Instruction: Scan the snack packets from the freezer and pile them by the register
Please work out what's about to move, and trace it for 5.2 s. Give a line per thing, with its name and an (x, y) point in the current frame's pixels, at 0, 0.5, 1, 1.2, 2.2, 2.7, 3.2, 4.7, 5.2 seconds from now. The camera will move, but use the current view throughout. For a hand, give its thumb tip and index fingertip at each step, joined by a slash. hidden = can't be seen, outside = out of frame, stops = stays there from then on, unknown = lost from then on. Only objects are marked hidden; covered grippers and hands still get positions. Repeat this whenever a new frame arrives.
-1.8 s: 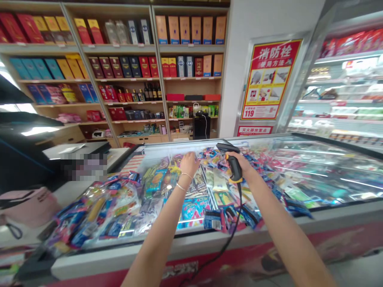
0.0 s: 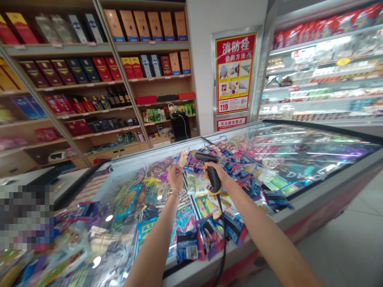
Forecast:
black and yellow barcode scanner: (212, 172) (212, 172) (212, 171) (213, 172) (134, 215) (105, 247) (103, 257) (219, 192) (205, 190)
clear packet with yellow snack: (183, 159) (182, 160) (182, 160) (185, 160) (36, 219) outside outside hidden hidden
blue and pink snack packet: (187, 246) (187, 246) (187, 246) (187, 246) (187, 246) (187, 246) (187, 246) (191, 217) (165, 179)
left hand: (179, 169)/(181, 171) (179, 169)/(181, 171) (179, 170)/(182, 172) (180, 169)/(182, 172) (26, 242)/(38, 229) outside (12, 284)/(8, 269) (193, 226)/(187, 213) (171, 181)/(166, 178)
right hand: (205, 164)/(206, 169) (206, 163)/(207, 168) (206, 163)/(207, 167) (207, 162)/(208, 167) (126, 201)/(127, 207) (96, 234)/(95, 242) (87, 253)/(93, 248) (209, 180)/(212, 182) (194, 185)/(198, 182)

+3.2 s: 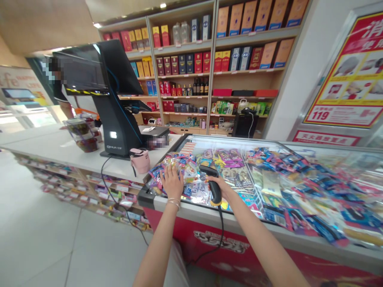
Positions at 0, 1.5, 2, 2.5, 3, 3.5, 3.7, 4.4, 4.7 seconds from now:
black and yellow barcode scanner: (214, 185) (320, 193) (299, 186) (298, 187) (300, 187) (300, 187) (307, 184) (247, 175) (219, 180)
blue and pink snack packet: (275, 216) (276, 198) (254, 161) (257, 163) (257, 163) (255, 164) (254, 165) (193, 160) (175, 165)
left hand: (180, 172)/(176, 165) (274, 206)/(270, 194) (258, 164)/(251, 161) (260, 167)/(252, 167) (261, 169)/(255, 154) unknown
right hand: (206, 178)/(208, 177) (309, 179)/(312, 182) (288, 176)/(289, 176) (286, 178)/(289, 178) (288, 178)/(290, 178) (290, 177)/(291, 177) (295, 174)/(297, 175) (237, 166)/(240, 166) (210, 172)/(213, 173)

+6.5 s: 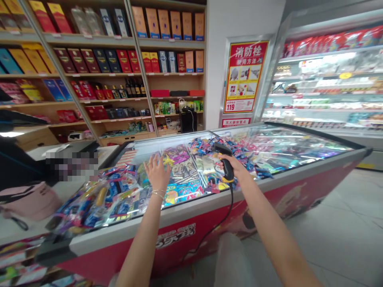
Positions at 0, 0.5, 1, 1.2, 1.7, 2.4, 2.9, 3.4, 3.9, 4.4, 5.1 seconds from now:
black and yellow barcode scanner: (227, 164) (241, 167) (240, 169) (239, 169) (235, 168) (220, 163) (220, 163) (206, 166) (155, 183) (152, 187) (153, 186)
clear packet with yellow snack: hidden hidden (214, 154) (213, 154) (190, 155) (187, 152) (187, 152) (169, 156) (103, 170) (97, 183) (98, 180)
left hand: (167, 164)/(164, 157) (211, 157)/(215, 152) (217, 157)/(218, 154) (216, 158)/(216, 155) (195, 155)/(194, 154) (191, 152)/(188, 149) (192, 153)/(188, 149) (174, 158)/(171, 153) (109, 173)/(99, 166) (110, 180)/(105, 176) (113, 179)/(109, 174)
right hand: (218, 157)/(220, 157) (234, 160)/(236, 161) (233, 161)/(234, 163) (233, 161)/(234, 163) (227, 161)/(230, 160) (218, 166)/(219, 157) (217, 167)/(218, 158) (198, 167)/(203, 158) (144, 185)/(150, 178) (141, 183)/(145, 182) (142, 182)/(145, 183)

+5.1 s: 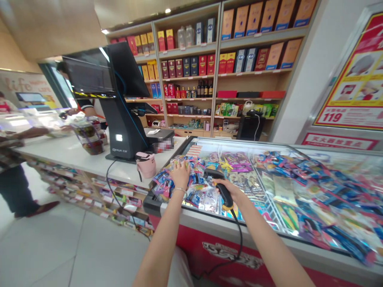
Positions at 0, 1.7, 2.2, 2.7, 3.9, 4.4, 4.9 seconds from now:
black and yellow barcode scanner: (222, 188) outside outside outside (293, 184) (293, 185) (288, 180)
clear packet with yellow stick snack: hidden hidden (278, 181) (272, 170) (238, 161) (241, 161) (230, 158)
left hand: (189, 166)/(186, 161) (301, 184)/(296, 183) (303, 190)/(297, 183) (292, 175)/(293, 175) (257, 165)/(251, 158) (259, 166)/(253, 159) (245, 165)/(247, 162)
right hand: (213, 180)/(214, 181) (368, 207)/(374, 212) (371, 208)/(373, 214) (381, 199)/outside (285, 172)/(285, 175) (283, 173)/(284, 176) (277, 170)/(279, 173)

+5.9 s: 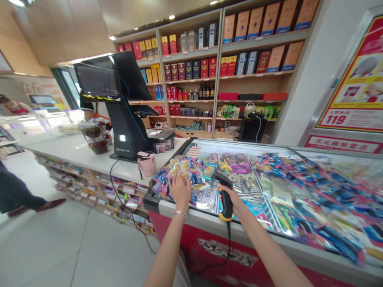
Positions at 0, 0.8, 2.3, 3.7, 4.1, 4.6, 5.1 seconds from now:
black and yellow barcode scanner: (226, 197) (226, 198) hidden (366, 224) (367, 228) (367, 228) (364, 229)
blue-edged clear snack packet: hidden hidden hidden (302, 193) (290, 182) (289, 178) (294, 182)
left hand: (188, 179)/(184, 172) (185, 180)/(183, 174) (304, 197)/(304, 186) (316, 211)/(316, 205) (294, 187)/(291, 185) (285, 185)/(293, 183) (294, 184)/(298, 186)

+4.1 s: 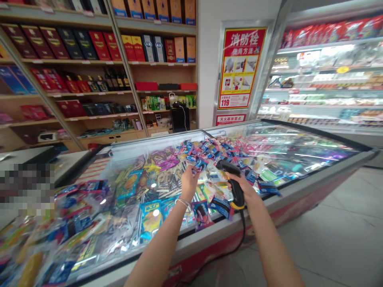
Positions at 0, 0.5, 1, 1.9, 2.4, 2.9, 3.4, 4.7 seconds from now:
black and yellow barcode scanner: (235, 186) (234, 187) (233, 189) (233, 184) (172, 205) (120, 228) (115, 233) (208, 193)
blue-edged clear snack packet: (195, 168) (194, 165) (196, 168) (186, 164) (52, 200) (3, 238) hidden hidden
left hand: (198, 172)/(196, 170) (192, 173)/(197, 168) (195, 171)/(199, 170) (187, 170)/(193, 168) (43, 207)/(54, 197) (8, 248)/(16, 233) (29, 259)/(3, 241) (146, 200)/(145, 184)
right hand: (226, 174)/(227, 174) (226, 176)/(226, 177) (225, 179)/(224, 179) (225, 174)/(225, 174) (161, 195)/(162, 198) (106, 219)/(111, 218) (100, 225)/(110, 220) (198, 184)/(201, 181)

